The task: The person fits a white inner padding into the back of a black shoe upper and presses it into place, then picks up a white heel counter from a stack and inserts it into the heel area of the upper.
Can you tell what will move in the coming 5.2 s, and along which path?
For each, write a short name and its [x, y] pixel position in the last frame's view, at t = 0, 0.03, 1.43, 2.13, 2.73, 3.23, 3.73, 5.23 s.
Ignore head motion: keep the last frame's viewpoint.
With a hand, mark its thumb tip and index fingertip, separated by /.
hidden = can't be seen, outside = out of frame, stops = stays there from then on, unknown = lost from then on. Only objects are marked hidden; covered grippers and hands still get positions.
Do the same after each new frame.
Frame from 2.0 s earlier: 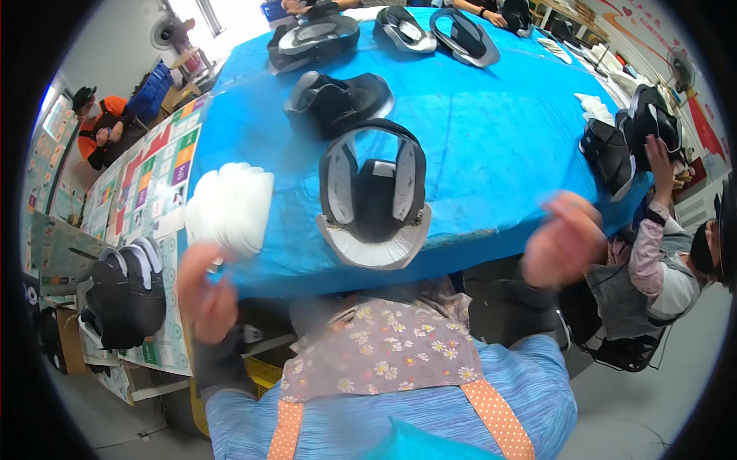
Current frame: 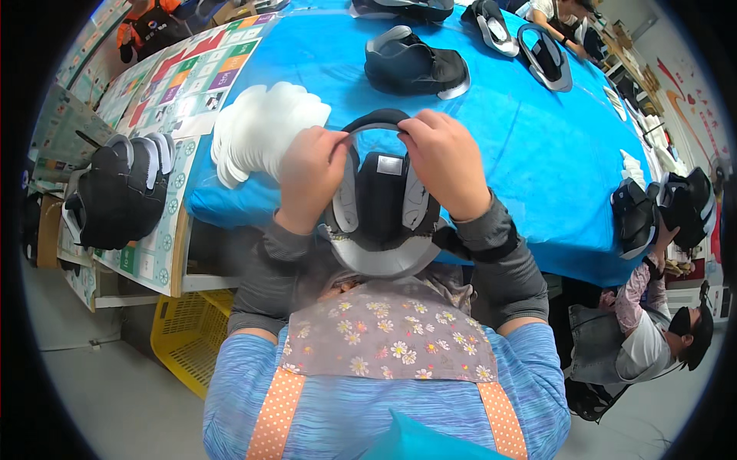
black shoe upper with grey lining: [381, 195] [380, 195] [384, 193] [381, 192] [385, 187] [388, 188] [377, 190] [73, 215]
left hand: [341, 144]/[337, 136] [345, 145]/[339, 136] [337, 159]/[338, 146] [368, 157]/[334, 121] [361, 158]/[348, 134] [348, 168]/[344, 152] [347, 151]/[342, 137] [81, 248]/[58, 247]
right hand: [405, 142]/[408, 120] [405, 139]/[408, 125] [427, 152]/[433, 149] [403, 152]/[427, 117] [418, 155]/[433, 143] [432, 164]/[443, 159] [416, 152]/[420, 139] [78, 226]/[67, 232]

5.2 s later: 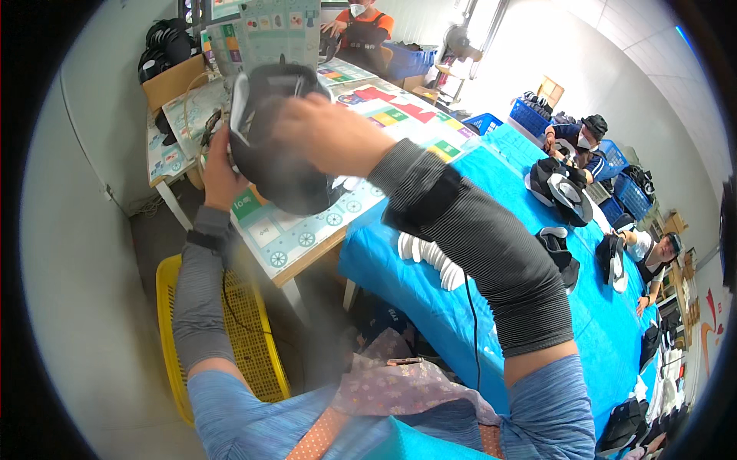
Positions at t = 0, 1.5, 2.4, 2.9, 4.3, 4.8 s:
black shoe upper with grey lining: [280, 129] [295, 146] [305, 143] stops
white heel counter: hidden hidden [467, 258] [501, 279] [512, 304] [518, 314]
left hand: [238, 153]/[222, 120] [271, 97]/[272, 99] [458, 274]/[466, 246] [485, 267]/[481, 268] [513, 286]/[513, 269] [518, 297]/[520, 280]
right hand: [296, 151]/[280, 137] [324, 155]/[338, 137] [496, 378]/[506, 358] [517, 366]/[533, 350] [556, 371]/[564, 355] [541, 379]/[539, 376]

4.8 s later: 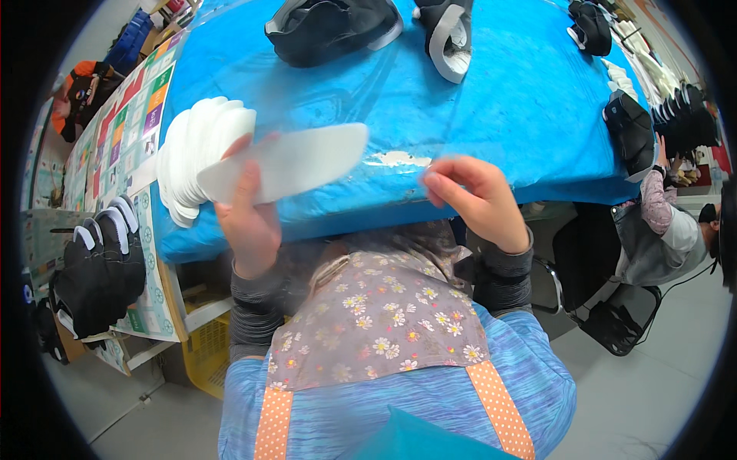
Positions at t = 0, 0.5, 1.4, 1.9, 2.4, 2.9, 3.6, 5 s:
black shoe upper with grey lining: [332, 29] [332, 29] [332, 29] [334, 30] [317, 80] [386, 95] [386, 95] [366, 162]
white heel counter: [286, 163] [339, 155] [468, 179] [471, 190] [483, 176] [475, 176] [465, 189] [303, 132]
left hand: [246, 162]/[244, 133] [316, 155]/[312, 118] [352, 61]/[323, 12] [273, 37]/[279, 41] [219, 91]/[250, 97] [277, 158]/[294, 133] outside/[441, 454] [259, 133]/[272, 102]
right hand: [421, 191]/[419, 184] [342, 206]/[377, 168] [470, 209]/[494, 154] [473, 222]/[498, 165] [501, 216]/[502, 150] [498, 214]/[488, 146] [486, 228]/[482, 153] [321, 185]/[354, 129]

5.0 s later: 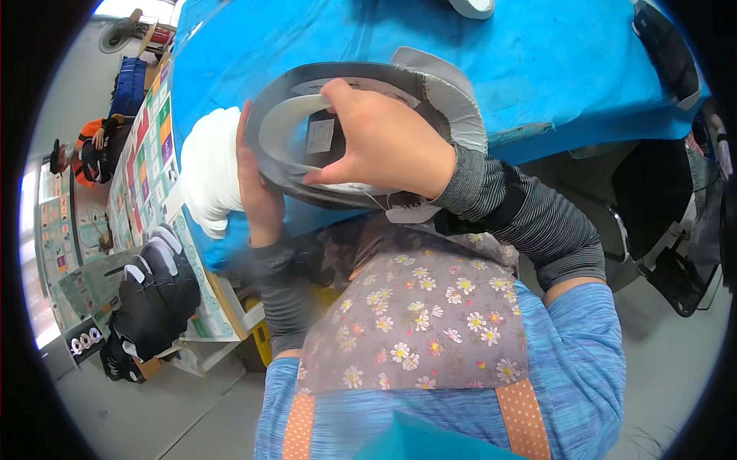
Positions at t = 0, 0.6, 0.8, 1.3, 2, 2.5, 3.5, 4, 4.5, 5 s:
black shoe upper with grey lining: [359, 136] [356, 140] [355, 140] [355, 142] [354, 147] [361, 148] [357, 135] [357, 134] [351, 148] [330, 164]
white heel counter: [276, 129] [267, 143] [266, 144] [265, 145] [263, 156] [268, 151] [262, 129] [262, 130] hidden hidden
left hand: [236, 145]/[247, 105] [239, 160]/[250, 119] [241, 161]/[251, 120] [239, 164]/[250, 119] [263, 136]/[259, 123] [266, 130]/[253, 140] [216, 142]/[253, 101] [215, 147]/[250, 108] [273, 139]/[248, 121] [249, 114]/[241, 109]
right hand: [314, 176]/[333, 105] [312, 173]/[308, 101] [312, 173]/[307, 102] [312, 173]/[304, 109] [304, 181]/[299, 120] [304, 184]/[303, 131] [311, 191]/[289, 181] [337, 200]/[319, 190] [281, 85]/[273, 82] [301, 85]/[286, 77]

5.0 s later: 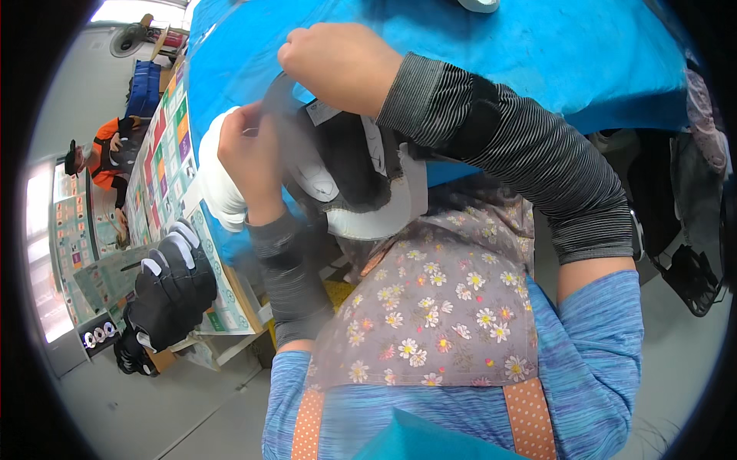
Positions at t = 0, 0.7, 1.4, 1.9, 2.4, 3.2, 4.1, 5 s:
black shoe upper with grey lining: [346, 155] [344, 155] [368, 156] stops
left hand: [266, 108]/[258, 103] [272, 118]/[261, 117] [296, 145]/[286, 133] [298, 151]/[289, 150] [297, 150]/[288, 146] [305, 113]/[300, 105] [309, 105]/[309, 97] [296, 109]/[291, 103]
right hand: [316, 79]/[301, 72] [320, 74]/[307, 61] [367, 73]/[362, 66] [370, 80]/[375, 74] [374, 85]/[377, 77] [338, 91]/[336, 86] [342, 86]/[344, 84] [349, 84]/[360, 79]

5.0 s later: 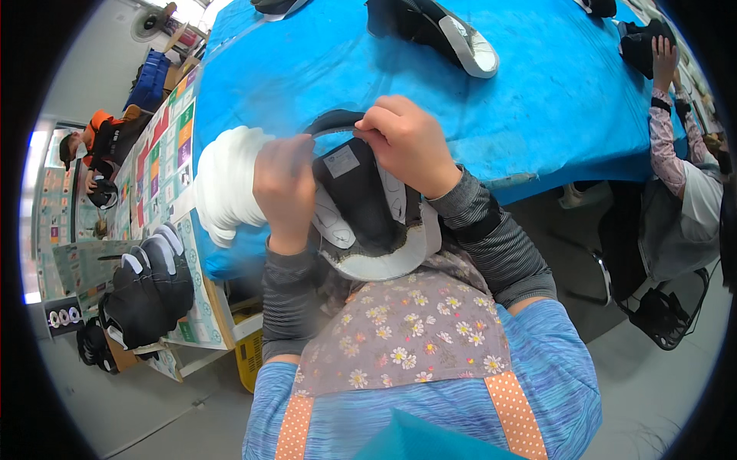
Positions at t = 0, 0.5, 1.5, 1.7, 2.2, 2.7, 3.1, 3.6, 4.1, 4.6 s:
black shoe upper with grey lining: [364, 198] [358, 198] [354, 198] [358, 200] [360, 200] [361, 202] [360, 209] [358, 198] [297, 157] [173, 311]
left hand: [309, 145]/[306, 139] [294, 166]/[286, 161] [297, 183]/[271, 169] [312, 194]/[294, 176] [312, 181]/[301, 159] [315, 161]/[313, 144] [325, 164]/[320, 146] [314, 164]/[308, 153] [285, 177]/[261, 147] [178, 312]/[147, 310]
right hand: [360, 132]/[370, 129] [367, 138]/[373, 133] [369, 156]/[372, 116] [382, 163]/[380, 125] [382, 154]/[371, 136] [365, 148]/[353, 135] [347, 158]/[344, 153] [378, 158]/[397, 159] [309, 186]/[307, 176] [186, 290]/[181, 207]

